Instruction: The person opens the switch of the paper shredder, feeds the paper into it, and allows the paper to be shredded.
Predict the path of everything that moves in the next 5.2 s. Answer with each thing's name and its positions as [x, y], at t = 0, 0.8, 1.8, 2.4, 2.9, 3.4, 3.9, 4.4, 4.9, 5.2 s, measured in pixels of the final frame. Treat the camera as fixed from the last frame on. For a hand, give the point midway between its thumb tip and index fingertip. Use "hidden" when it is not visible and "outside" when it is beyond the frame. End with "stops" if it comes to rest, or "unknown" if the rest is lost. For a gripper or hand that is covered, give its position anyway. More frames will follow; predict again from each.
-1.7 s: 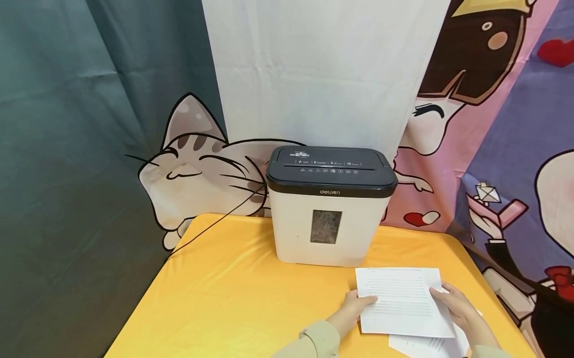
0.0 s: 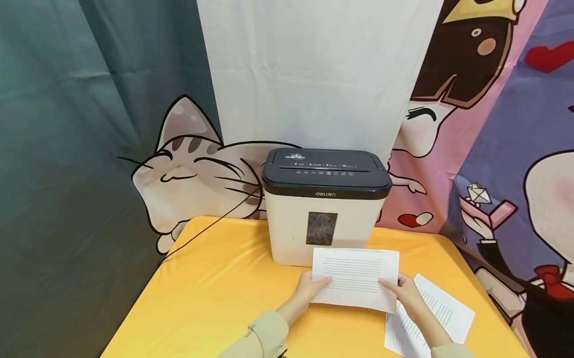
white printed paper sheet: [355, 278] [335, 268] [324, 248] [324, 232] [324, 215] [327, 191] [332, 166] [330, 151] stops
left hand: [330, 279] [310, 270] [294, 246] [290, 230] [288, 213] [290, 188] [291, 168] [293, 148] [290, 150] [294, 145]
right hand: [380, 279] [363, 268] [357, 250] [360, 232] [361, 217] [365, 195] [370, 165] [365, 152] stops

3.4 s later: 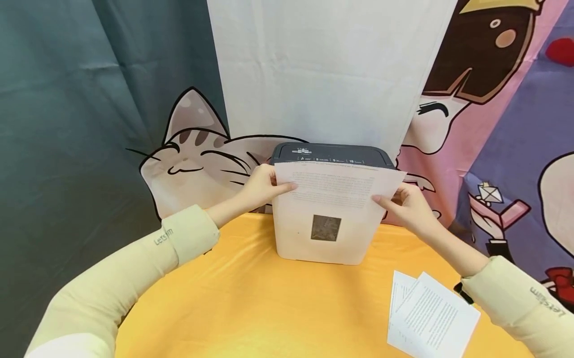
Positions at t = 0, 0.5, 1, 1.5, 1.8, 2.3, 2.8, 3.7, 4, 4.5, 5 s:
white printed paper sheet: [334, 188] [339, 163] [338, 147] [337, 145] [336, 144] [336, 143] [336, 144] [337, 145] [337, 148] [334, 153] [333, 158]
left hand: [296, 184] [298, 164] [300, 144] [297, 146] [301, 141] [301, 137] [301, 138] [297, 140] [295, 146] [291, 153] [293, 156]
right hand: [373, 193] [379, 162] [373, 149] [372, 144] [373, 144] [376, 143] [378, 145] [384, 145] [382, 150] [377, 158] [373, 162]

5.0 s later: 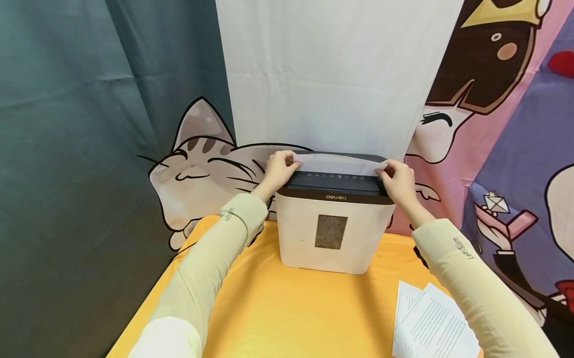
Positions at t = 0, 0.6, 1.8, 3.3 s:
left hand: [298, 163] [302, 163] [296, 172] [322, 245]
right hand: [377, 170] [375, 171] [384, 183] [433, 232]

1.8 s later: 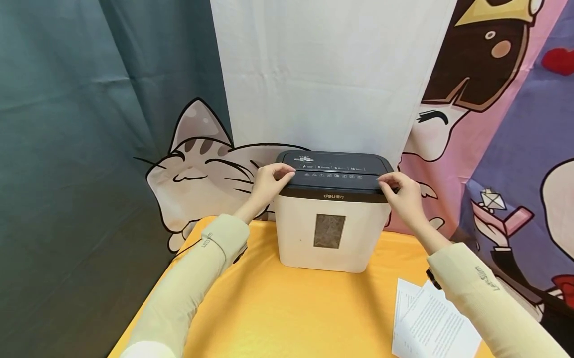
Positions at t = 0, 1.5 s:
left hand: [294, 172] [320, 244]
right hand: [380, 182] [430, 230]

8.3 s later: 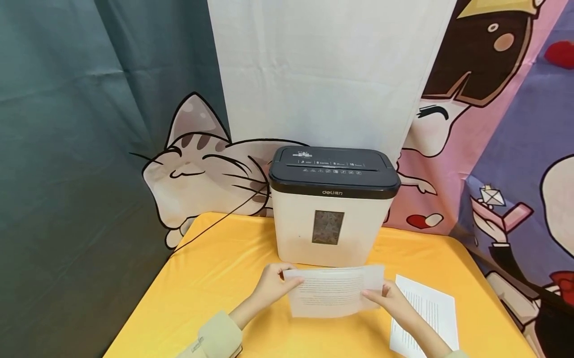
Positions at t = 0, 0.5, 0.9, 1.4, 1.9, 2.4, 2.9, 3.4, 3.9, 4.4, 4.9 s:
white printed paper sheet: [334, 291] [333, 277] [328, 263] [326, 242] [331, 207] [339, 174] [345, 145] [340, 141] [337, 143] [334, 146] [335, 148]
left hand: [302, 280] [300, 278] [294, 264] [289, 243] [292, 208] [299, 173] [305, 147] [304, 141] [302, 143] [302, 146] [299, 149]

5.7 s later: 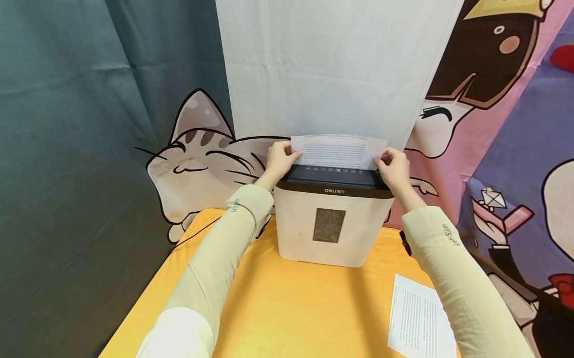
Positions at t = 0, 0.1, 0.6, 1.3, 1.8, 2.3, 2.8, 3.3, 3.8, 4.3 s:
white printed paper sheet: [336, 152] [337, 153] [335, 158] [335, 166] hidden hidden hidden hidden hidden hidden
left hand: [299, 151] [299, 151] [299, 153] [303, 154] [302, 154] [304, 155] [315, 162] [327, 181] [327, 218] [341, 265]
right hand: [376, 158] [376, 159] [375, 162] [371, 161] [372, 161] [371, 163] [372, 168] [377, 186] [391, 209] [415, 234]

